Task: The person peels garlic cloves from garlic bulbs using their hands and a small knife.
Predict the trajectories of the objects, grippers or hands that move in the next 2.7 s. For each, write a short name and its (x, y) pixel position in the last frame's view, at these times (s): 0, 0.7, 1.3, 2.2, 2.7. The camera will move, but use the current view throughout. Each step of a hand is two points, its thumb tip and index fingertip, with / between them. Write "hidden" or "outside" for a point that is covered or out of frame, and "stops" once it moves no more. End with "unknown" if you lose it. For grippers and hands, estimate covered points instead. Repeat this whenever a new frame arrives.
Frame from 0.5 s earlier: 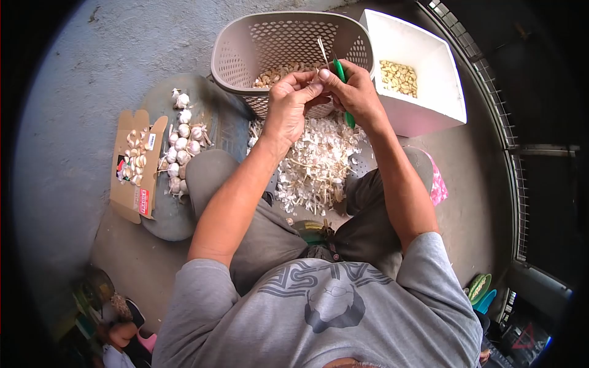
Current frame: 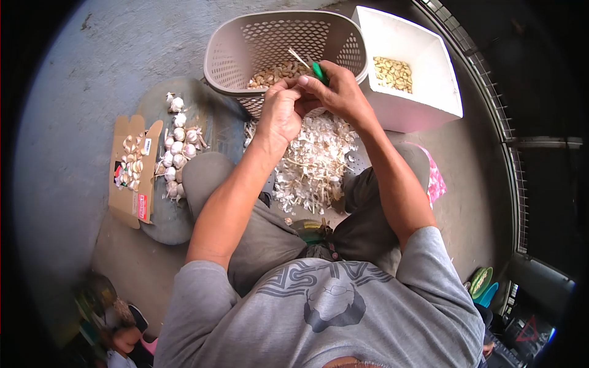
small green-handled knife: (319, 73) (316, 75) (310, 79) (305, 85) (310, 88)
garlic bulb with dry stem: (303, 86) (301, 76) (294, 85) (294, 97) (293, 98)
left hand: (303, 90)/(310, 77) (298, 72)/(308, 69) (286, 61)/(307, 76) (292, 76)/(296, 93) (295, 78)/(300, 93)
right hand: (300, 81)/(318, 84) (296, 88)/(302, 72) (293, 88)/(308, 80) (292, 92)/(303, 91) (291, 95)/(305, 95)

